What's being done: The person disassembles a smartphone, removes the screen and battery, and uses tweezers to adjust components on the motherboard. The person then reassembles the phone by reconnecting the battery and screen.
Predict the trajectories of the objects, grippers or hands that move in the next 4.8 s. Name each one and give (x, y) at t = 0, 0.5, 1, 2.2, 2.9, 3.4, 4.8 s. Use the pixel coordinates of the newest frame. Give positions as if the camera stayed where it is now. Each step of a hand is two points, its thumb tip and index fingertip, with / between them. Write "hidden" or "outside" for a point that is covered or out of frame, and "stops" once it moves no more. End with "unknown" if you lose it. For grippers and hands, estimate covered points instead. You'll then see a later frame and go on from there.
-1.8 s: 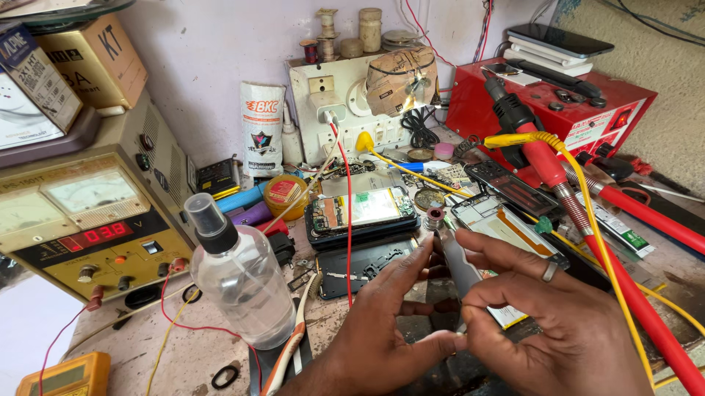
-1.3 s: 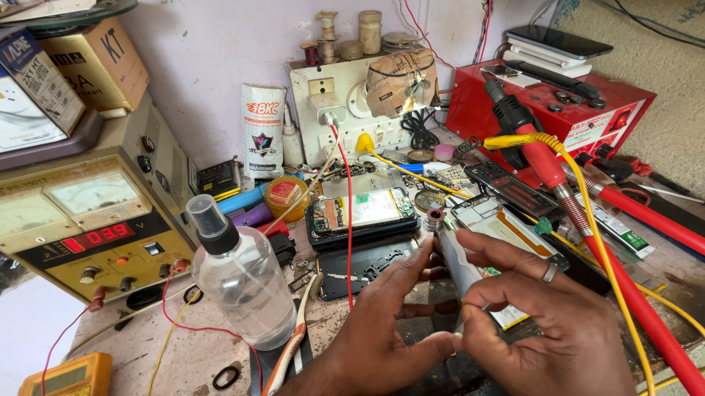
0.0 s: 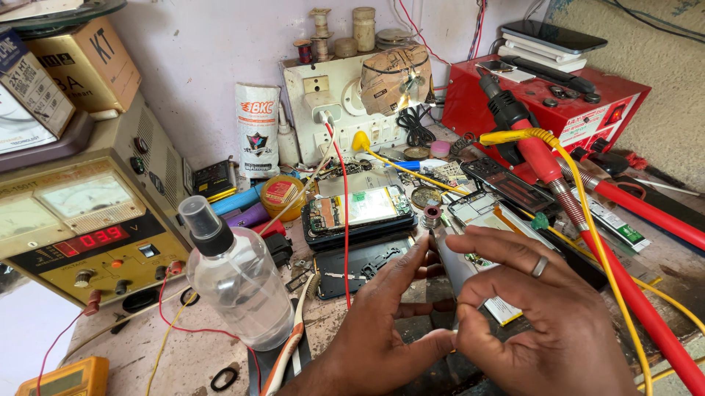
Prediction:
black phone display panel: (447, 275) (440, 281) (432, 282) (438, 297) (439, 291) (427, 291) (387, 294)
white backlight sheet with silver metal back: (459, 272) (467, 272) (471, 280) (472, 268) (485, 279) (478, 261) (509, 270)
left hand: (455, 339)/(423, 231) (453, 341)/(425, 239) (445, 331)/(415, 232) (426, 335)/(429, 244) (447, 337)/(419, 238) (450, 336)/(404, 246) (431, 327)/(395, 238)
right hand: (462, 313)/(473, 305) (481, 299)/(490, 290) (502, 297)/(506, 291) (473, 297)/(468, 272) (480, 301)/(469, 253) (470, 284)/(469, 240) (477, 298)/(472, 280)

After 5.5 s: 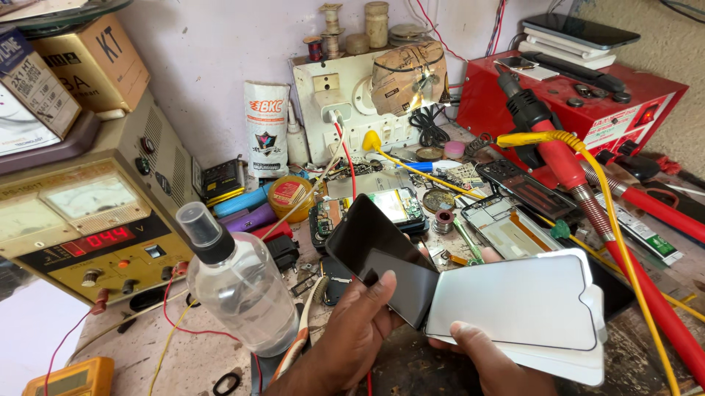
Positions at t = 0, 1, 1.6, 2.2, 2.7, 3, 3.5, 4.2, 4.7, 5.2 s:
black phone display panel: (382, 260) (361, 269) (378, 300) (354, 305) (347, 295) (355, 296) (358, 273) (381, 263) (413, 231) (418, 231)
white backlight sheet with silver metal back: (518, 310) (521, 340) (503, 294) (536, 293) (552, 328) (566, 333) (519, 340) (433, 314) stops
left hand: (384, 272)/(408, 256) (403, 279)/(410, 245) (409, 320)/(374, 279) (411, 320)/(406, 265) (406, 289)/(392, 247) (415, 284)/(394, 241) (409, 277)/(412, 280) (415, 284)/(409, 265) (399, 277)/(408, 251) (393, 269)/(407, 244)
right hand: (460, 327)/(490, 255) (445, 338)/(454, 301) (434, 302)/(445, 283) (464, 287)/(468, 268) (492, 310)/(505, 287) (536, 332)/(510, 316) (568, 367)/(576, 323) (449, 304)/(433, 270) (464, 288)/(459, 266) (462, 293)/(456, 270)

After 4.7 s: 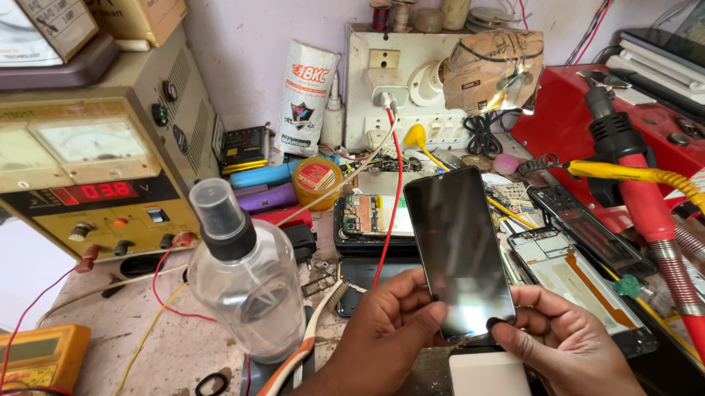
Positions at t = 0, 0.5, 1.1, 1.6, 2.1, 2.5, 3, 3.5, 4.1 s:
left hand: (442, 309)/(455, 279) (434, 297)/(453, 269) (433, 294)/(449, 266) (431, 292)/(449, 264) (427, 287)/(436, 258) (423, 287)/(432, 255) (422, 286)/(431, 254) (423, 286)/(433, 258) (423, 290)/(430, 262)
right hand: (502, 328)/(498, 300) (497, 332)/(492, 302) (502, 327)/(491, 296) (516, 321)/(494, 299) (515, 322)/(492, 296) stops

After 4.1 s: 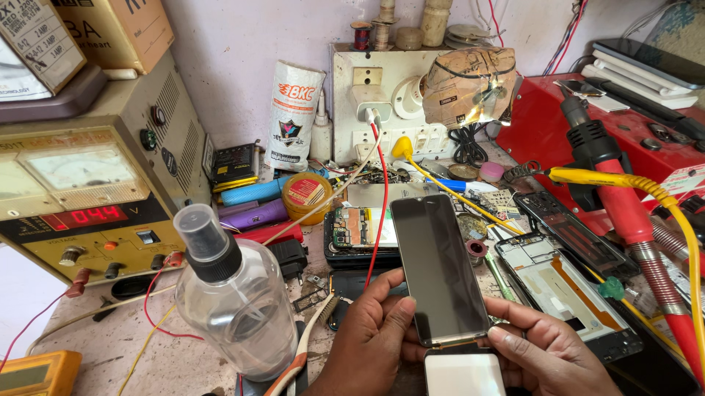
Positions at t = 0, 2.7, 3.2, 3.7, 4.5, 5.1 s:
black phone display panel: (438, 270) (441, 258) (446, 260) (463, 274) hidden hidden
white backlight sheet with silver metal back: (464, 376) (464, 376) hidden hidden (490, 280) (467, 304)
left hand: (412, 303)/(419, 275) (418, 315)/(408, 270) (422, 316)/(416, 274) (433, 325)/(428, 280) (442, 366)/(459, 304) (470, 350)/(477, 358)

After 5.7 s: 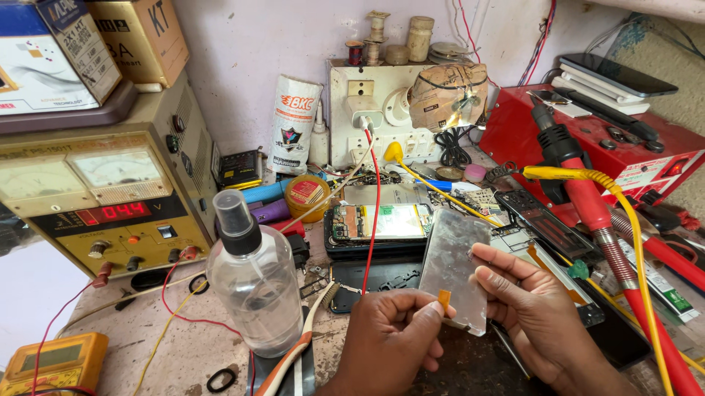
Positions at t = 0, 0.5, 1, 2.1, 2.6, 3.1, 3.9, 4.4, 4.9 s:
white backlight sheet with silver metal back: (456, 270) (456, 273) (488, 255) (386, 238) (355, 231) (356, 236) stops
orange flex ribbon cable: hidden hidden hidden (484, 277) (465, 282) (472, 316) (462, 317) stops
small green phone motherboard: (506, 312) (506, 312) (506, 312) (503, 315) (490, 319) hidden hidden hidden hidden
left hand: (437, 309)/(450, 319) (438, 306)/(436, 303) (427, 289)/(431, 300) (410, 281)/(408, 264) (416, 293)/(383, 255) (422, 294)/(380, 252) stops
right hand: (487, 274)/(476, 254) (487, 276)/(475, 257) (514, 266)/(512, 242) (508, 257)/(505, 243) (510, 287)/(504, 277) (503, 327)/(488, 299) (501, 328)/(481, 304) stops

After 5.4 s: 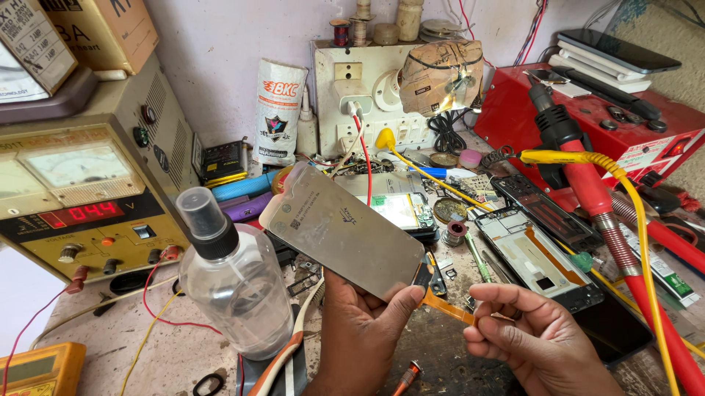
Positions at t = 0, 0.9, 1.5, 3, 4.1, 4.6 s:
black phone display panel: hidden hidden (456, 273) (443, 304) (434, 294) hidden
white backlight sheet with silver metal back: (345, 231) (410, 263) (461, 273) (497, 318) (442, 295) (389, 299)
orange flex ribbon cable: (458, 314) (491, 357) (491, 357) (491, 357) (491, 357) hidden
left hand: (415, 291)/(372, 250) (414, 285)/(426, 277) (461, 344)/(436, 254) (458, 382)/(449, 285) (450, 358)/(439, 266) (389, 283)/(417, 271)
right hand: (498, 321)/(477, 293) (487, 313)/(481, 282) (461, 360)/(473, 262) (496, 350)/(502, 247) (450, 336)/(477, 224) (473, 349)/(481, 341)

